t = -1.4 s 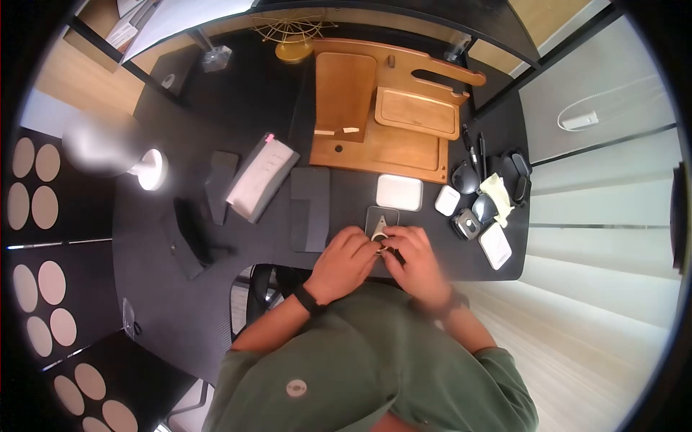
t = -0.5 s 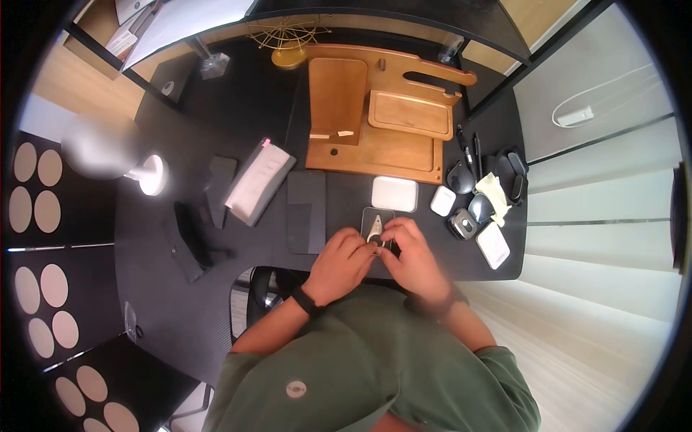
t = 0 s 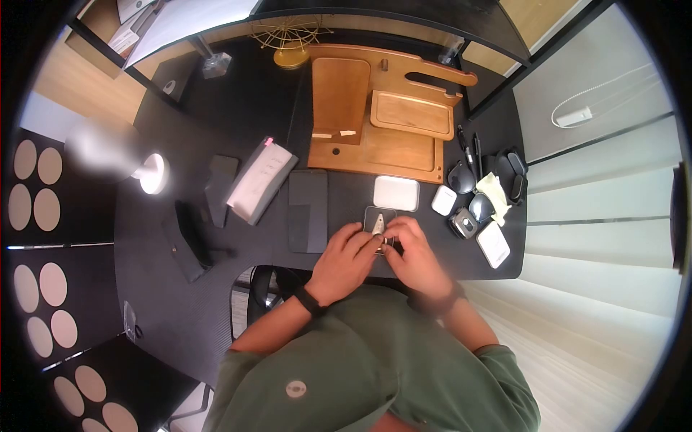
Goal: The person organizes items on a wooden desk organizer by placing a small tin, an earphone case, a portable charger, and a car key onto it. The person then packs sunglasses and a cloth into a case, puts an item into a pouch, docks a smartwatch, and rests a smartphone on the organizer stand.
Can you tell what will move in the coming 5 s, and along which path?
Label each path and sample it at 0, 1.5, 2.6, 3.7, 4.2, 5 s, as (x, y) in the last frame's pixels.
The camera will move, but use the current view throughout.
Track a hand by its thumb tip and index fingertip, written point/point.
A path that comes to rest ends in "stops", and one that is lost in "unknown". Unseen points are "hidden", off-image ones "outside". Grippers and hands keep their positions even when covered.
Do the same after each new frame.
silver tin lid: (396, 193) (396, 193) (396, 193) (412, 203) (415, 208) (393, 240)
left hand: (371, 257)/(379, 240) (373, 261)/(378, 250) (375, 257)/(378, 239) (362, 253)/(373, 240) (372, 254)/(378, 244) (373, 255)/(379, 225)
right hand: (385, 249)/(385, 235) (388, 247)/(388, 241) (385, 253)/(386, 245) (418, 226)/(423, 223) (423, 229)/(428, 226) (409, 227)/(410, 223)

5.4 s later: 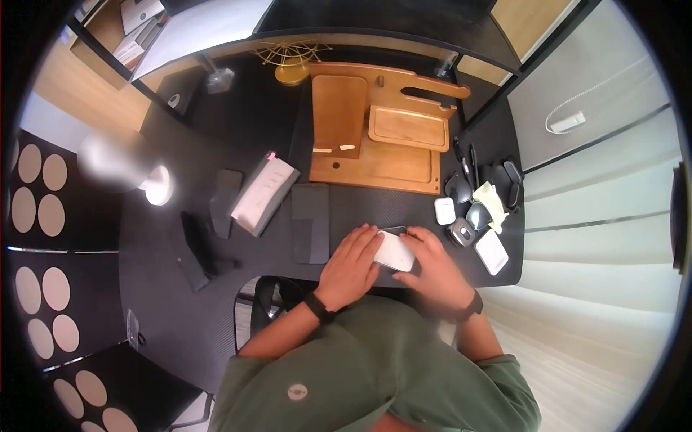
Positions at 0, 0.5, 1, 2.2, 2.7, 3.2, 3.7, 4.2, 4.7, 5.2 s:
silver tin lid: (394, 251) (391, 242) (390, 243) (388, 244) (389, 243) (385, 247) (381, 247) (380, 237) stops
right hand: (400, 272)/(404, 236) (404, 262)/(395, 233) (402, 261)/(394, 235) (394, 263)/(392, 239) (390, 266)/(399, 246) (397, 270)/(393, 248) (397, 272)/(389, 248) (396, 265)/(391, 242) (395, 266)/(393, 238) (395, 265)/(394, 236)

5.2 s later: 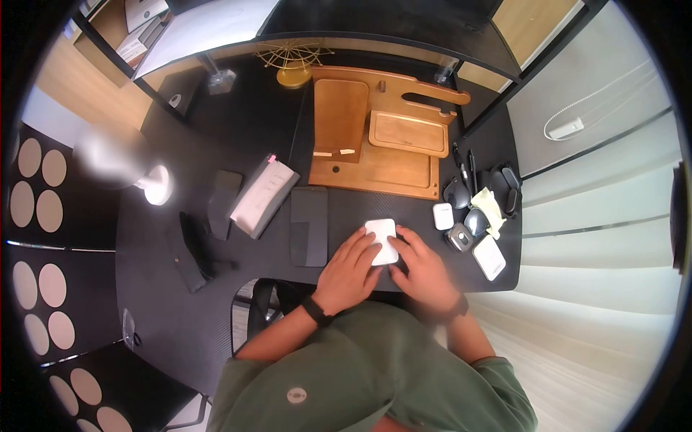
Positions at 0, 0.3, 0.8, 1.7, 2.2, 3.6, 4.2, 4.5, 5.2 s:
small metal tin base: (381, 243) (385, 240) (384, 229) (402, 133) stops
silver tin lid: (381, 241) (385, 237) (385, 225) (402, 129) stops
white earphone case: (443, 216) (443, 216) (443, 216) (443, 216) hidden (439, 217) (443, 166) (433, 137) (433, 136)
right hand: (393, 269)/(392, 240) (397, 266)/(405, 229) (392, 249)/(397, 217) (413, 148)/(409, 129) (404, 147)/(404, 128) (437, 233)/(447, 203) (442, 178)/(454, 157) (428, 150)/(441, 133) (451, 171)/(461, 154)

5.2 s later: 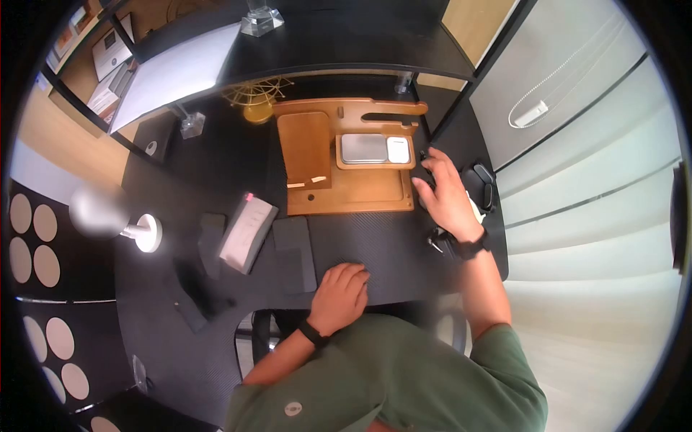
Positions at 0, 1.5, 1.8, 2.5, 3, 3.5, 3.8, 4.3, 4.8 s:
silver and black car key: (438, 241) (418, 242) stops
left hand: (363, 288)/(366, 275) (365, 288)/(368, 279) (365, 288)/(368, 279) (365, 289)/(370, 278) (365, 289)/(369, 280) (364, 289)/(368, 279) (365, 288)/(369, 279) (360, 288)/(364, 280) (340, 295)/(345, 287)
right hand: (419, 181)/(427, 163) (414, 256)/(426, 229) stops

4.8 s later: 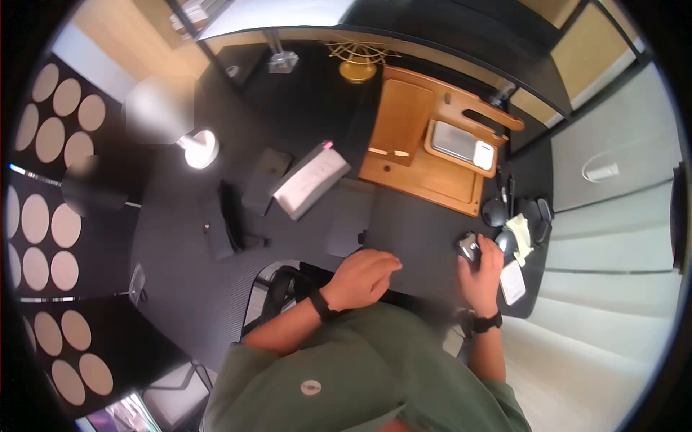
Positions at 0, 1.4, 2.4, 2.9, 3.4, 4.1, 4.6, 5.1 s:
gray sunglasses case with pink tab: (311, 181) (337, 202) (423, 237) (422, 235) stops
left hand: (384, 273)/(393, 266) (294, 205)/(294, 199) (398, 267)/(409, 246) (412, 278)/(418, 247) (401, 260)/(413, 241) (397, 260)/(410, 243) stops

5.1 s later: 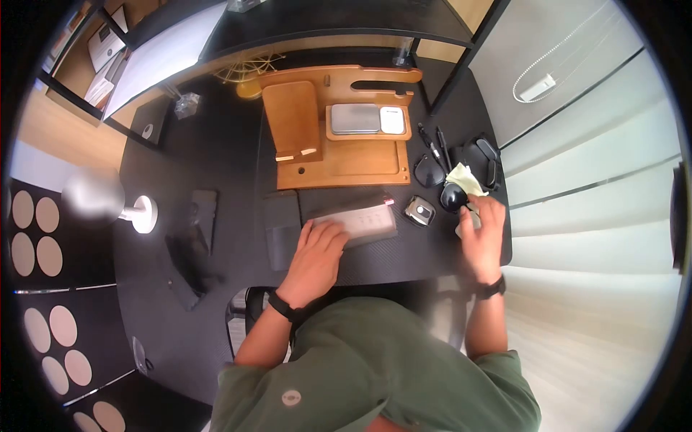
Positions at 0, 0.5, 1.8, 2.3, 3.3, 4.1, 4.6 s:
pale yellow cleaning cloth: (466, 181) (466, 182) (437, 230) (389, 260) (385, 255) (361, 253) (370, 252)
left hand: (337, 255)/(346, 236) (338, 255)/(346, 236) (341, 258)/(346, 235) (353, 278)/(357, 243) (352, 259)/(354, 250) (331, 237)/(329, 238) (332, 234)/(336, 236)
right hand: (463, 212)/(470, 197) (474, 202)/(475, 199) (447, 223)/(447, 227) (395, 258)/(396, 260) (397, 245)/(384, 243) (391, 248)/(389, 239) (399, 242)/(395, 251)

